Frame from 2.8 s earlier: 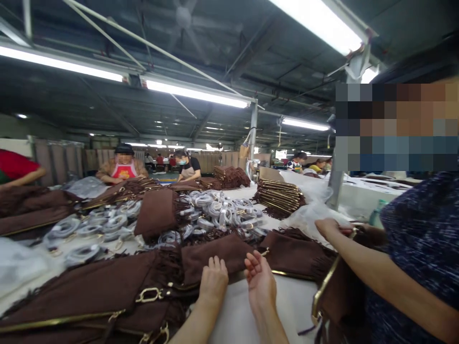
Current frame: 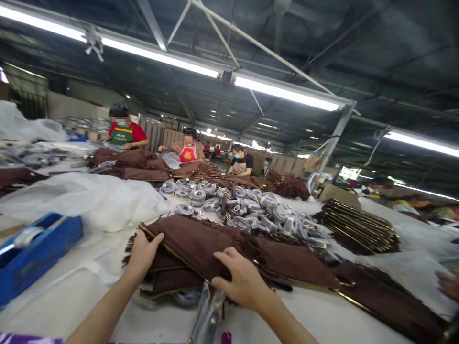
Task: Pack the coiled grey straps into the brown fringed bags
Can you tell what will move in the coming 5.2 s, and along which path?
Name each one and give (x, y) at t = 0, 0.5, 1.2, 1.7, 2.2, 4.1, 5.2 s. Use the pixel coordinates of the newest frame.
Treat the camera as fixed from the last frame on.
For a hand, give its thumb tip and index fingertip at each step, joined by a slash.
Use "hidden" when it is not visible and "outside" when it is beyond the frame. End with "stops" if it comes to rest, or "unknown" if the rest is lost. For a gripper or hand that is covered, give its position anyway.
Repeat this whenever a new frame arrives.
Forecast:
left hand: (162, 232)/(158, 224) (204, 294)/(211, 281) (210, 278)/(210, 278) (104, 262)/(114, 248) (102, 239)/(105, 252) unknown
right hand: (217, 272)/(212, 255) (220, 278)/(207, 265) (220, 275)/(213, 274) (239, 281)/(229, 267) (206, 278)/(196, 274) (265, 250)/(253, 253) (259, 251)/(251, 258)

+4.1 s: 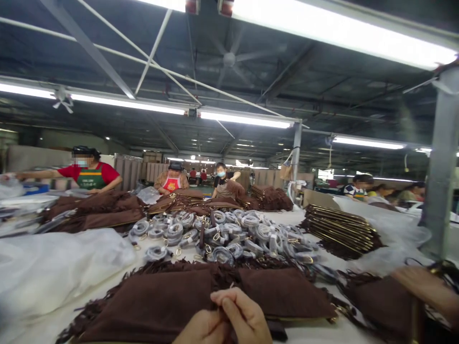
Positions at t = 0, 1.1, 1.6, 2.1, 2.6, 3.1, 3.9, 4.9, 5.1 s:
coiled grey strap: hidden (191, 251) outside outside outside outside outside outside outside
right hand: (226, 295)/(217, 302) (222, 297)/(218, 309) outside outside outside outside outside (240, 306)/(240, 304) (221, 342)/outside

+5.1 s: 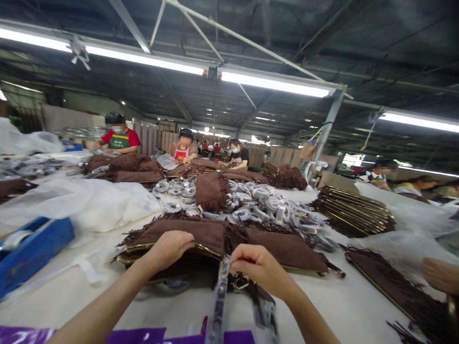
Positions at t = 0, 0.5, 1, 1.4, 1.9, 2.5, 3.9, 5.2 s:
brown fringed bag: (185, 236) (183, 234) (182, 232) (182, 230) (181, 229) (179, 228) (171, 230) (179, 228)
coiled grey strap: (264, 320) hidden hidden hidden hidden (249, 292) (227, 293) (227, 289)
left hand: (192, 244)/(192, 250) (196, 222)/(197, 227) (194, 249)/(201, 252) (204, 247)/(212, 243) (204, 238)/(213, 236) (201, 241)/(211, 241) (199, 241)/(200, 246) (215, 242)/(213, 249)
right hand: (233, 263)/(233, 269) (213, 274)/(207, 279) (213, 262)/(209, 268) (217, 252)/(214, 258) (218, 244)/(215, 248) (213, 242)/(210, 247) (210, 239)/(209, 241) (220, 240)/(225, 234)

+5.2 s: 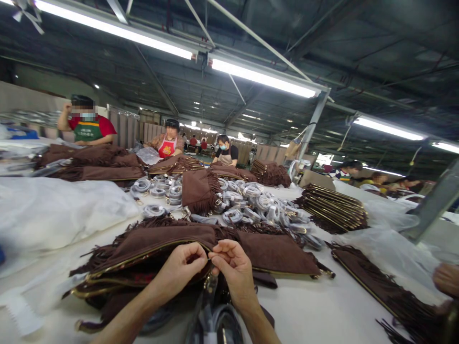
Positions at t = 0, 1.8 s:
brown fringed bag: (159, 245) (174, 260)
coiled grey strap: (224, 326) (169, 327)
left hand: (207, 260)/(204, 269) (133, 250)/(134, 259)
right hand: (213, 257)/(218, 248) outside/(171, 341)

